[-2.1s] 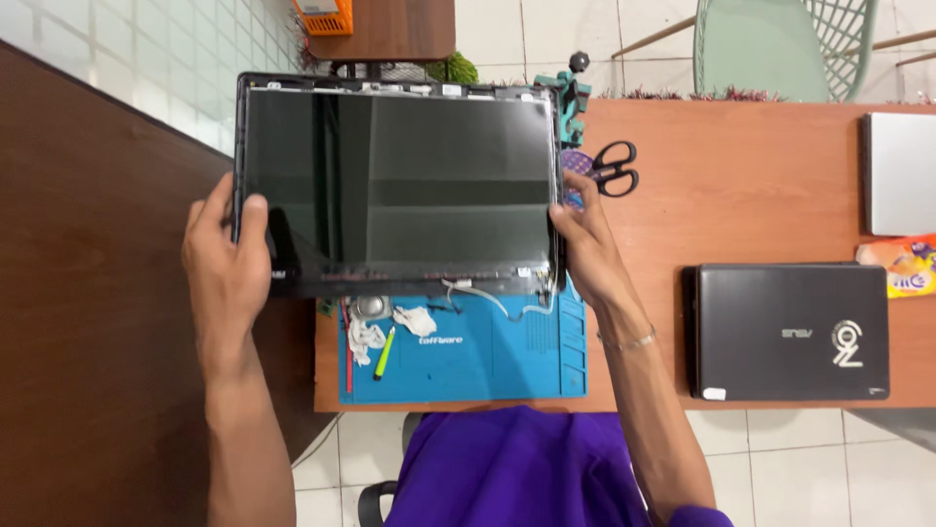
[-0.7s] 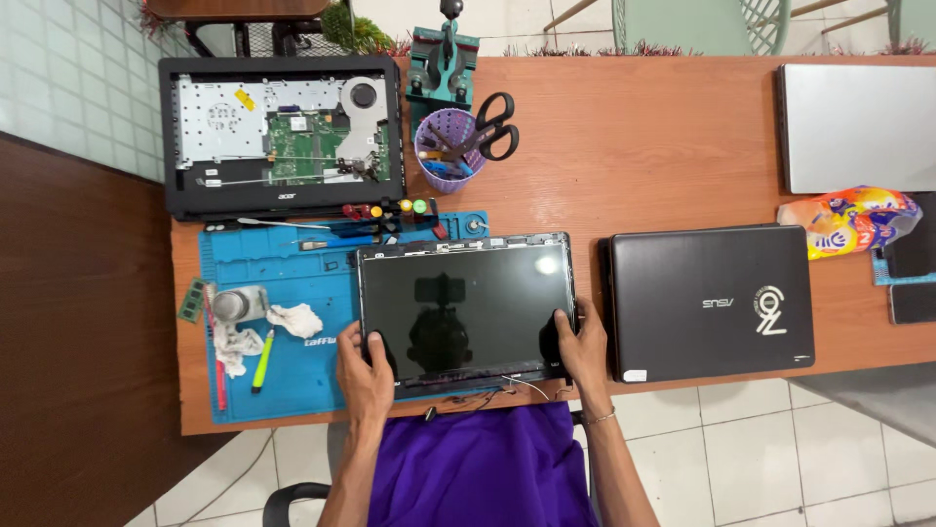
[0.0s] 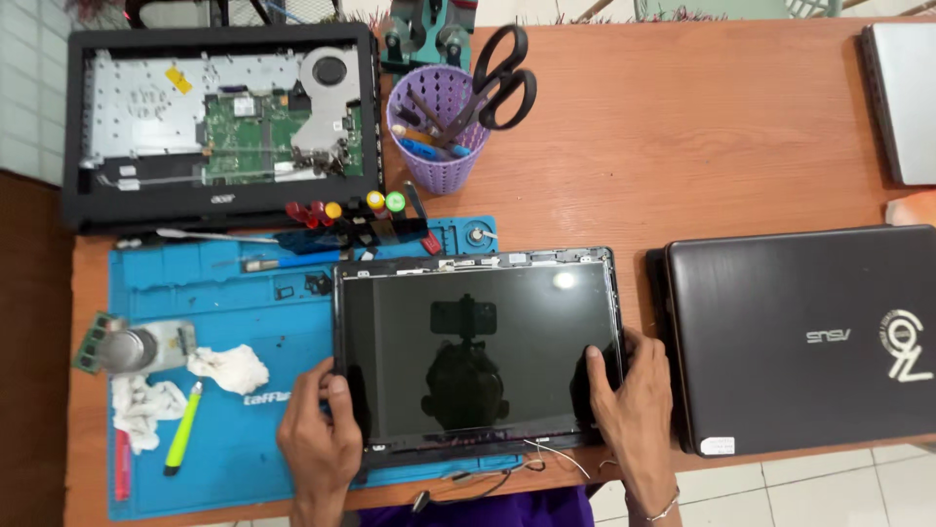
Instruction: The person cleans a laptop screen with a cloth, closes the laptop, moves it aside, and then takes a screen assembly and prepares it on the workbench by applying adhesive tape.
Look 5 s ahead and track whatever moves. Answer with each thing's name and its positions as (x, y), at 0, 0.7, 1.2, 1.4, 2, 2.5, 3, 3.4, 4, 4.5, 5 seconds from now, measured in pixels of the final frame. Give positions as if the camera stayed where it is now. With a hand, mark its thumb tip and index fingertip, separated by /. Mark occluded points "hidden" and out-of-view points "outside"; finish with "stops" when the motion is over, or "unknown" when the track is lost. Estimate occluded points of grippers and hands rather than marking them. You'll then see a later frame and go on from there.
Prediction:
glossy LCD screen panel: (478, 353) (485, 352) (484, 355) (480, 354) (485, 356) (487, 358) (485, 355) (488, 351) (490, 352) (487, 359) (549, 344)
foil-lined laptop lid cover with cables: (478, 354) (487, 347) (490, 350) (484, 350) (489, 350) (472, 320) stops
left hand: (338, 375)/(331, 360) (339, 371)/(331, 357) (351, 384)/(338, 356) (348, 380)/(336, 355) (325, 383)/(327, 357) (314, 386)/(315, 355) (329, 390)/(324, 363) (436, 458)/(417, 398) (441, 459)/(438, 416) (328, 394)/(334, 373) (387, 351)/(397, 361)
right hand: (594, 349)/(625, 331) (596, 362)/(624, 333) (594, 357)/(617, 327) (595, 352)/(616, 326) (608, 355)/(631, 321) (622, 347)/(632, 314) (622, 356)/(623, 303) (630, 339)/(617, 295) (628, 347)/(615, 301) (636, 359)/(622, 308) (710, 351)/(713, 304)

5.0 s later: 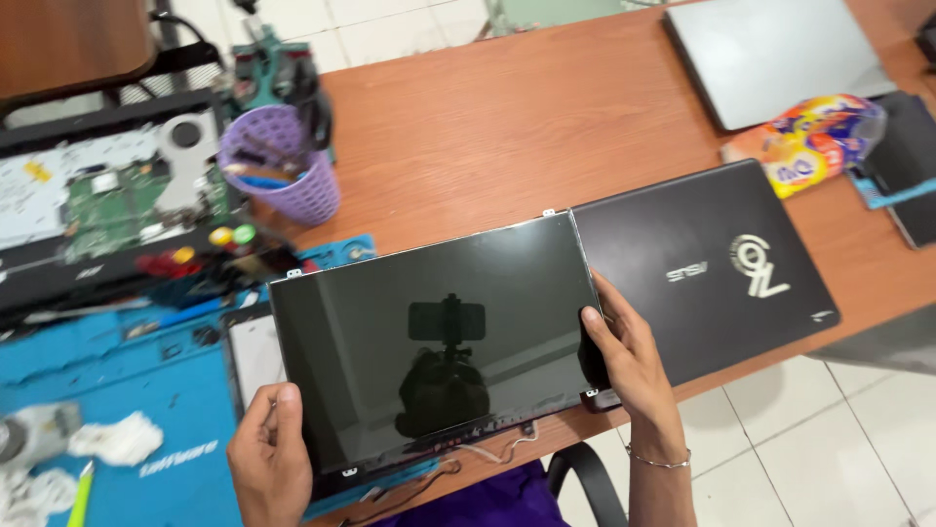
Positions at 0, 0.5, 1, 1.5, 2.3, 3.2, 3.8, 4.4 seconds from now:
glossy LCD screen panel: (442, 343) (591, 286) (642, 249) (644, 249) (654, 251) stops
left hand: (289, 390)/(306, 399) (465, 281)/(454, 272) (536, 249)/(519, 250) (544, 245)/(528, 258) (531, 238)/(516, 229) (327, 373)/(310, 345) (323, 339)/(308, 317) (322, 333)/(311, 311)
right hand: (584, 310)/(583, 269) (725, 293)/(731, 266) (761, 247)/(778, 231) (756, 240)/(774, 221) (749, 239)/(777, 209) (449, 341)/(449, 294) (400, 323)/(386, 282) (401, 345)/(384, 298)

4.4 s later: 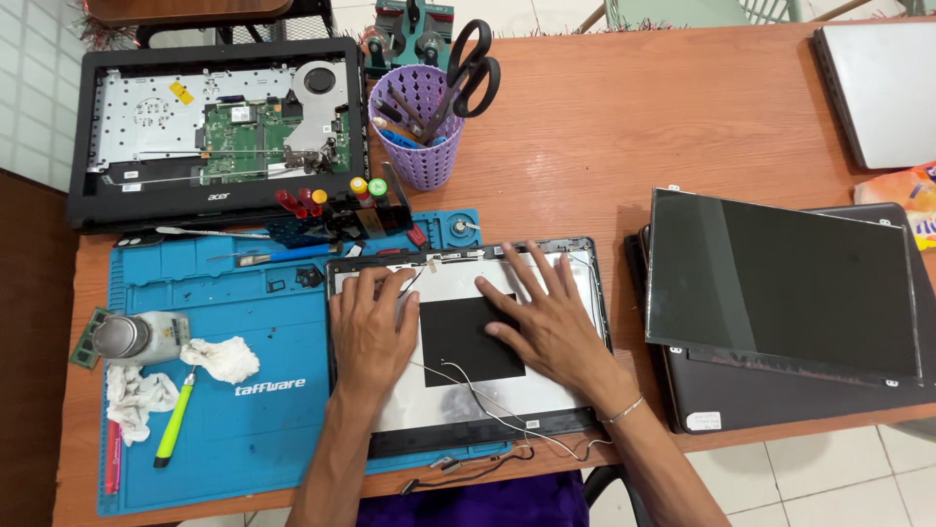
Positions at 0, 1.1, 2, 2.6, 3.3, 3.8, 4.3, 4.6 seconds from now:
foil-lined laptop lid cover with cables: (468, 346) (468, 346) (468, 346) (468, 346) (464, 343) (444, 345) stops
left hand: (416, 296)/(409, 273) (522, 381)/(533, 330) (560, 415)/(562, 382) (569, 424)/(572, 407) (338, 358)/(317, 332) (314, 359)/(297, 333) (306, 364)/(295, 355) (198, 399)/(180, 384)
right hand: (490, 324)/(481, 274) (570, 316)/(565, 266) (595, 300)/(579, 256) (594, 304)/(579, 258) (566, 307)/(582, 254) (546, 312)/(563, 255) (497, 312)/(494, 260) (466, 313)/(458, 265)

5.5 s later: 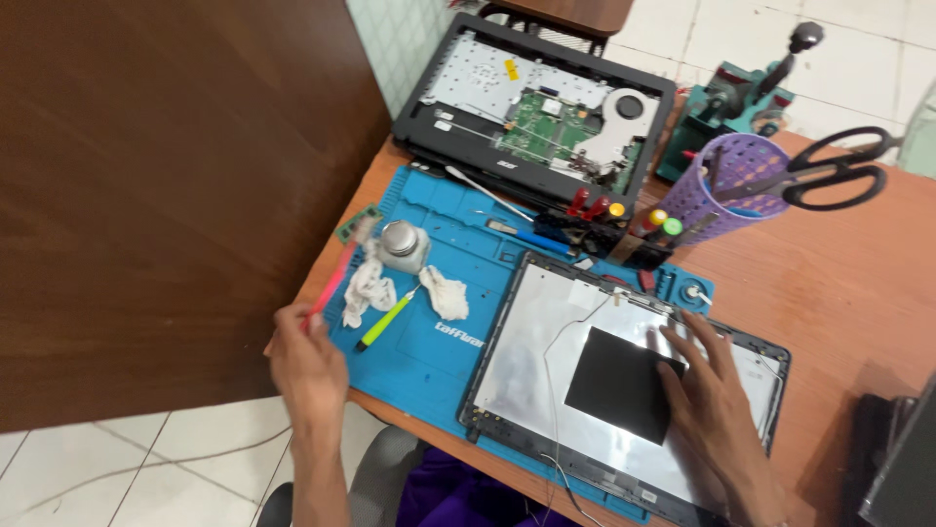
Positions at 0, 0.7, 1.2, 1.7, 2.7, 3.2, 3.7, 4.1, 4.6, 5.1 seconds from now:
pink toothbrush: (338, 274) (539, 320) (580, 311) (576, 298) (571, 301) (552, 296) (545, 297) (506, 290) (534, 290) (500, 274)
left hand: (317, 317)/(311, 313) (493, 345)/(500, 326) (541, 352)/(554, 316) (535, 325)/(553, 300) (532, 327)/(546, 303) (514, 326)/(526, 297) (509, 323)/(518, 300) (474, 331)/(486, 296) (489, 330)/(502, 296) (468, 322)/(481, 286)
right hand: (660, 371)/(664, 332) (642, 366)/(652, 318) stops

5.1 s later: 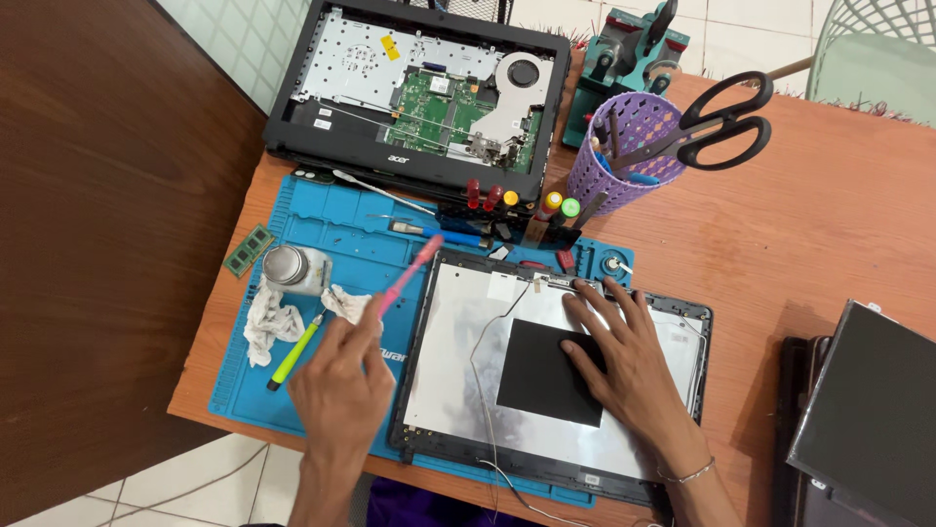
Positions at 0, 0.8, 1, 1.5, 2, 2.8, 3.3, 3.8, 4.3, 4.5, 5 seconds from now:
pink toothbrush: (402, 283) (417, 296) (419, 301) (450, 310) (451, 300) (470, 303) (494, 303) (503, 297) (517, 293) (530, 293) (542, 290)
left hand: (375, 341)/(383, 301) (386, 349)/(394, 311) (381, 352)/(392, 315) (412, 354)/(419, 320) (421, 344)/(428, 313) (436, 345)/(445, 313) (460, 341)/(471, 311) (462, 339)/(481, 307) (464, 316)/(487, 290) (477, 306)/(503, 287) (483, 301)/(513, 282)
right hand: (564, 349)/(566, 298) (564, 349)/(566, 298) (564, 349)/(566, 298) (564, 349)/(568, 298) (566, 348)/(570, 299) (568, 350)/(571, 301) (566, 349)/(571, 301) (569, 350)/(574, 301) (604, 342)/(609, 311) (620, 338)/(622, 310) (624, 338)/(626, 310)

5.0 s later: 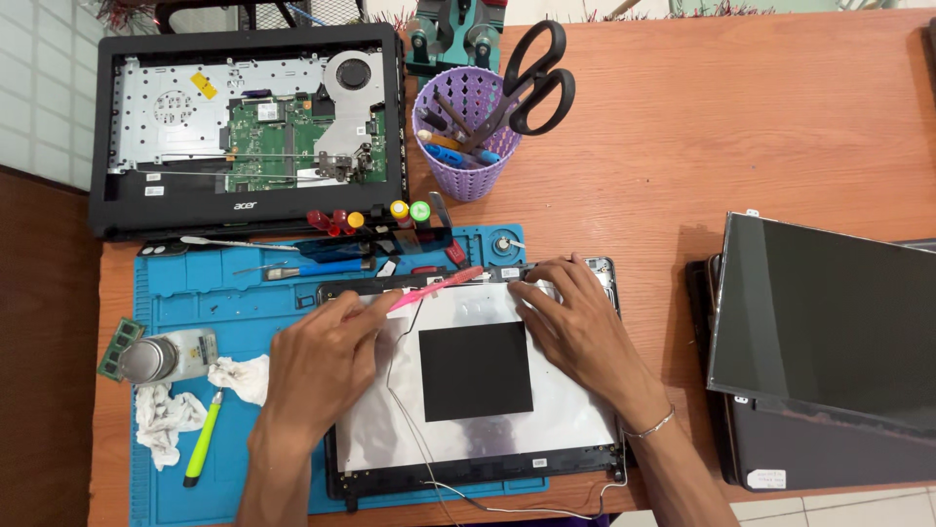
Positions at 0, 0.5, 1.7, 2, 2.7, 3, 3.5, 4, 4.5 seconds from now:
pink toothbrush: (426, 291) (442, 291) (470, 296) (472, 291) (497, 292) (497, 294) (488, 305) (494, 300) (498, 298)
left hand: (368, 321)/(393, 292) (385, 322)/(413, 286) (415, 327)/(443, 294) (419, 327)/(446, 292) (438, 327)/(468, 293) (440, 325)/(468, 295) (429, 333)/(463, 300) (435, 322)/(464, 293) (440, 324)/(471, 293)
right hand: (522, 313)/(515, 285) (542, 308)/(538, 277) (555, 298)/(564, 288) (564, 295)/(571, 275) (564, 292)/(583, 255) (566, 293)/(585, 256) (567, 296)/(584, 257) (570, 303)/(569, 296) (574, 303)/(570, 292)

